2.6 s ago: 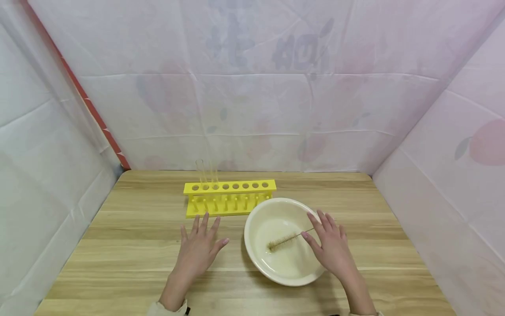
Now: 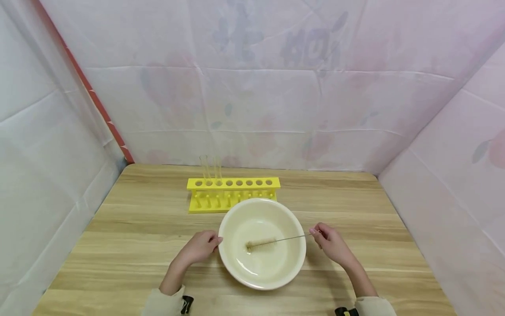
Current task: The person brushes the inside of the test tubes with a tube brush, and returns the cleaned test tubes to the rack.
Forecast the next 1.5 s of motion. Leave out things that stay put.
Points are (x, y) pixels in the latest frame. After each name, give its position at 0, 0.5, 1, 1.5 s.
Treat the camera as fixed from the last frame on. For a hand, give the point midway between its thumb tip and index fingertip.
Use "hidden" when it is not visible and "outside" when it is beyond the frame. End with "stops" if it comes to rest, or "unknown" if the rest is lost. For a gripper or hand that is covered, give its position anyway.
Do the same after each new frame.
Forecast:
left hand: (226, 246) (223, 238) (207, 188) (213, 174)

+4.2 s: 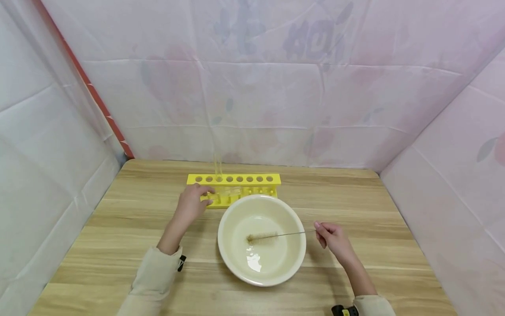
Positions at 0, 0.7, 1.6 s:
wire-handled tube brush: (282, 234) (293, 208) (290, 207)
clear glass test tube: (209, 195) (208, 205) (212, 206)
left hand: (220, 198) (224, 208) (229, 210)
right hand: (326, 234) (343, 216) (340, 214)

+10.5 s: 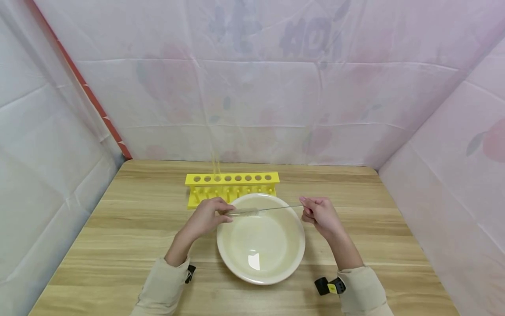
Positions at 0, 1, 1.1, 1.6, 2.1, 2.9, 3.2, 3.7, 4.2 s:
wire-handled tube brush: (266, 210) (270, 210) (270, 210) (273, 210) (303, 206) (289, 209) (287, 210) (283, 211) (275, 209)
clear glass test tube: (225, 215) (222, 216) (222, 216) (218, 217) (193, 217) (207, 219) (209, 220) (210, 220) (217, 217)
left hand: (240, 217) (237, 219) (237, 219) (233, 221) (207, 219) (220, 221) (223, 222) (223, 223) (231, 220)
right hand: (316, 208) (323, 209) (322, 208) (325, 210) (355, 211) (344, 213) (341, 213) (337, 212) (328, 211)

